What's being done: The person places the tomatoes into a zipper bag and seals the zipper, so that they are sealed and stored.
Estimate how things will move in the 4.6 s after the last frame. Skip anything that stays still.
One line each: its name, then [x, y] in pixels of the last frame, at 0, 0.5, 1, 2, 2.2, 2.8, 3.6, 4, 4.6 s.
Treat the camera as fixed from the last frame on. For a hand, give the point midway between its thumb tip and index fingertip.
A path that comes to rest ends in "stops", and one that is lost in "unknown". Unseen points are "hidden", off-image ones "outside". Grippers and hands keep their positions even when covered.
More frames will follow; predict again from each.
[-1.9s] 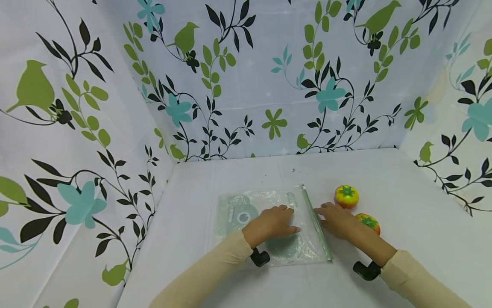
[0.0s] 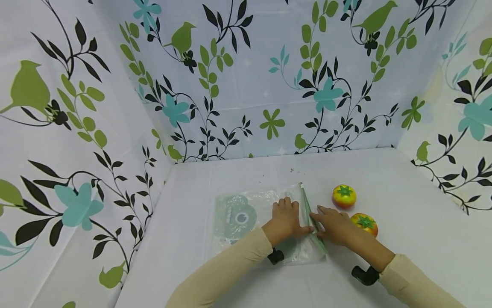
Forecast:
left hand: [299, 219] [293, 217] [281, 217] [270, 220] stops
right hand: [308, 226] [308, 227] [307, 227] [309, 225] [309, 225] [308, 221] [329, 193] [341, 194] [345, 197]

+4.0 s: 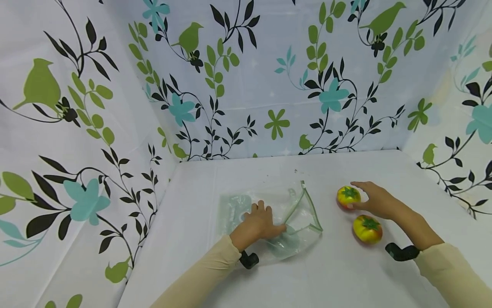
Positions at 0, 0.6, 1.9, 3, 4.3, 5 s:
yellow-red tomato: [348, 198] [348, 198] [343, 198] [320, 206] [304, 212] [298, 212]
right hand: [345, 195] [349, 198] [342, 198] [320, 206] [305, 212] [298, 211]

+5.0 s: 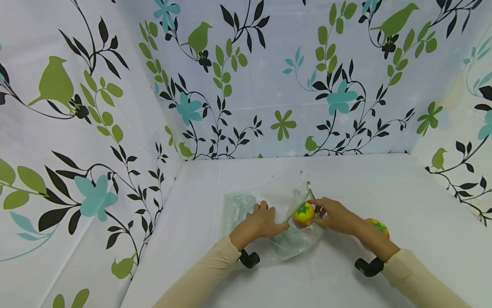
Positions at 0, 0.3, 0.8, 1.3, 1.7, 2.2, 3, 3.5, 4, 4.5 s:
yellow-red tomato: [304, 214] [302, 214] [300, 211] [296, 207] [293, 202] stops
right hand: [304, 212] [305, 215] [303, 218] [300, 218] [298, 216] [296, 214] [299, 212] [310, 209] [331, 206] [353, 213]

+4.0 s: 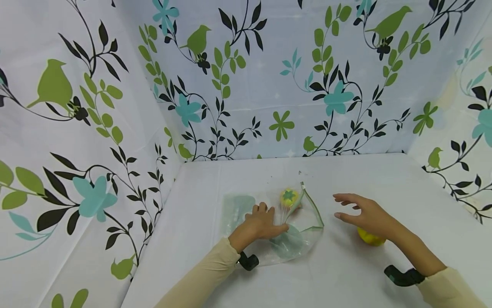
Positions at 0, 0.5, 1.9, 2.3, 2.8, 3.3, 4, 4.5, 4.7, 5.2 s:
yellow-red tomato: [372, 234] [372, 234] [372, 231] [371, 231] [360, 223] [335, 211] [315, 212] [307, 216] [304, 218] [299, 220]
right hand: [329, 205] [351, 212] [373, 231] [371, 231] [359, 222] [334, 211] [313, 211] [306, 215] [304, 216] [299, 219]

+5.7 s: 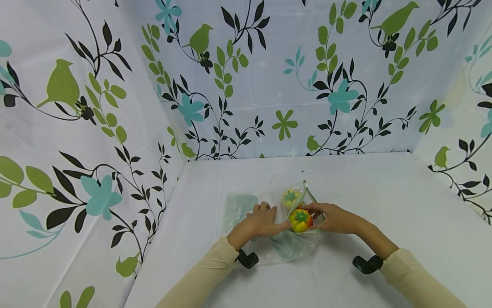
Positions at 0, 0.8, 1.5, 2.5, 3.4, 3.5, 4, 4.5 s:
clear zipper bag with green seal: [273, 226] [275, 227] [278, 228] [272, 238] [279, 244] stops
yellow-red tomato: [292, 199] [292, 199] [292, 199] [288, 202] [276, 210] [275, 216] stops
left hand: [279, 215] [279, 209] [291, 181] [291, 185] [266, 183] [266, 185] [256, 185] [248, 189]
right hand: [299, 219] [320, 221] [317, 253] [319, 245] [330, 223] [328, 222] [336, 215] [335, 211]

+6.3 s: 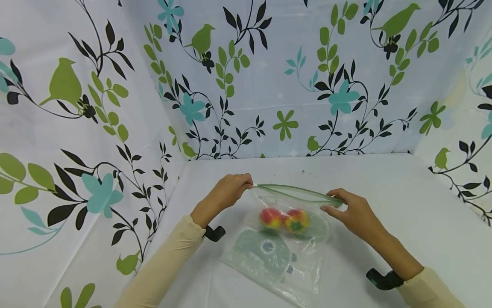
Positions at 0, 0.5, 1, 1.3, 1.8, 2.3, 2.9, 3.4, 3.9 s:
yellow-red tomato: [297, 222] [294, 222] [294, 222] [294, 223] [294, 223] [293, 222] [293, 221] [289, 217] [289, 215]
right hand: [320, 202] [298, 195] [265, 188] [251, 187] [250, 188] [256, 188] [281, 192] [310, 193] [319, 191]

